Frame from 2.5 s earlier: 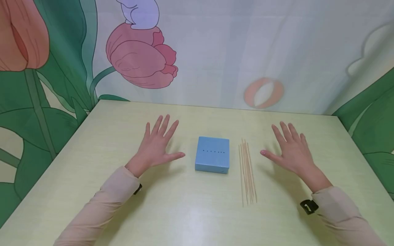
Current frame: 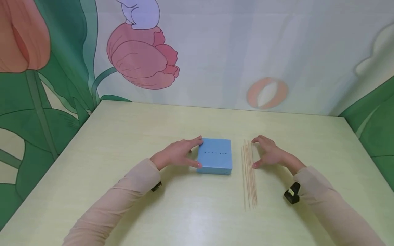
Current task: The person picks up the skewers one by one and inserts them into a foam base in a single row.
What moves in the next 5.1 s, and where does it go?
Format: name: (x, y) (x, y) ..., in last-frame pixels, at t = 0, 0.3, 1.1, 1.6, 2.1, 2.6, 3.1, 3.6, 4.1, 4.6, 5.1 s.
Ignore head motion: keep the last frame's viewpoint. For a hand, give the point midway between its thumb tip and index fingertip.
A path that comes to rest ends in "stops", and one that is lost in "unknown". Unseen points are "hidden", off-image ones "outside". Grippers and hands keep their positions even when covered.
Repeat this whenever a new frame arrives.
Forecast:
thin wooden skewer: (254, 174) (256, 173) (257, 145) (245, 133) (231, 121) (217, 123) (210, 127) (207, 132) (205, 136) stops
right hand: (247, 152) (250, 147) (252, 131) (241, 125) (226, 119) (214, 118) (207, 123) (205, 127) (204, 133) (228, 134) (245, 142)

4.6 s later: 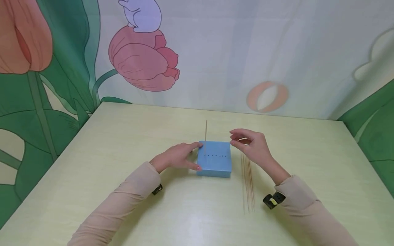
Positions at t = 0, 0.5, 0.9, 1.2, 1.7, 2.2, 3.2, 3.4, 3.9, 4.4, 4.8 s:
thin wooden skewer: hidden hidden (251, 177) (251, 177) (251, 177) (253, 176) (261, 161) (262, 155) (266, 136) (258, 137) (251, 128)
right hand: (228, 136) (245, 145) (248, 148) (245, 150) (243, 151) (245, 151) (257, 133) (260, 128) (261, 124) (256, 123) (247, 121)

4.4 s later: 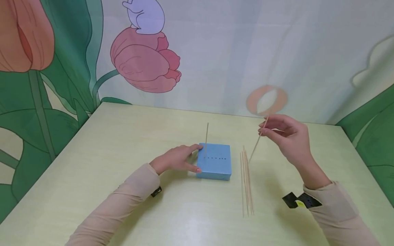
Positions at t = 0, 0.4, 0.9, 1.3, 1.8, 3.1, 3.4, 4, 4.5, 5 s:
thin wooden skewer: (259, 139) (252, 131) (236, 129) (223, 131) (215, 135) (212, 139) stops
right hand: (257, 126) (249, 123) (233, 124) (222, 124) (214, 128) (219, 137) (232, 140) (244, 146) (245, 153) (244, 158)

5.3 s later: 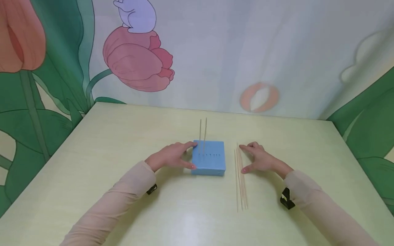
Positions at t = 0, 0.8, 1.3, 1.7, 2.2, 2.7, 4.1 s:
thin wooden skewer: (244, 178) (244, 177) (246, 177) (247, 172) (247, 148) (247, 135) (224, 124)
right hand: (237, 155) (237, 155) (239, 155) (242, 147) (244, 133) (241, 131) (219, 125)

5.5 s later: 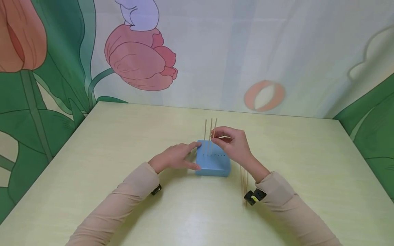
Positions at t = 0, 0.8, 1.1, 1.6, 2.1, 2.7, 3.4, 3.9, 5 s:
thin wooden skewer: (247, 179) (247, 179) (247, 179) (247, 179) (247, 179) (250, 179) (251, 174) (252, 159) (236, 127)
right hand: (210, 136) (232, 140) (241, 144) (246, 150) (244, 154) (245, 156) (247, 148) (249, 133) (231, 126)

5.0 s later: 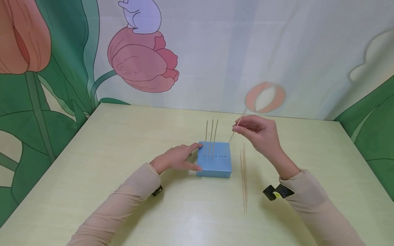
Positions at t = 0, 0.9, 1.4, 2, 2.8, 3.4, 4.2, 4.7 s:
thin wooden skewer: (237, 128) (220, 135) (219, 138) stops
right hand: (232, 127) (217, 133) (216, 136) (233, 138) (241, 148) (241, 152) (240, 149) (240, 149)

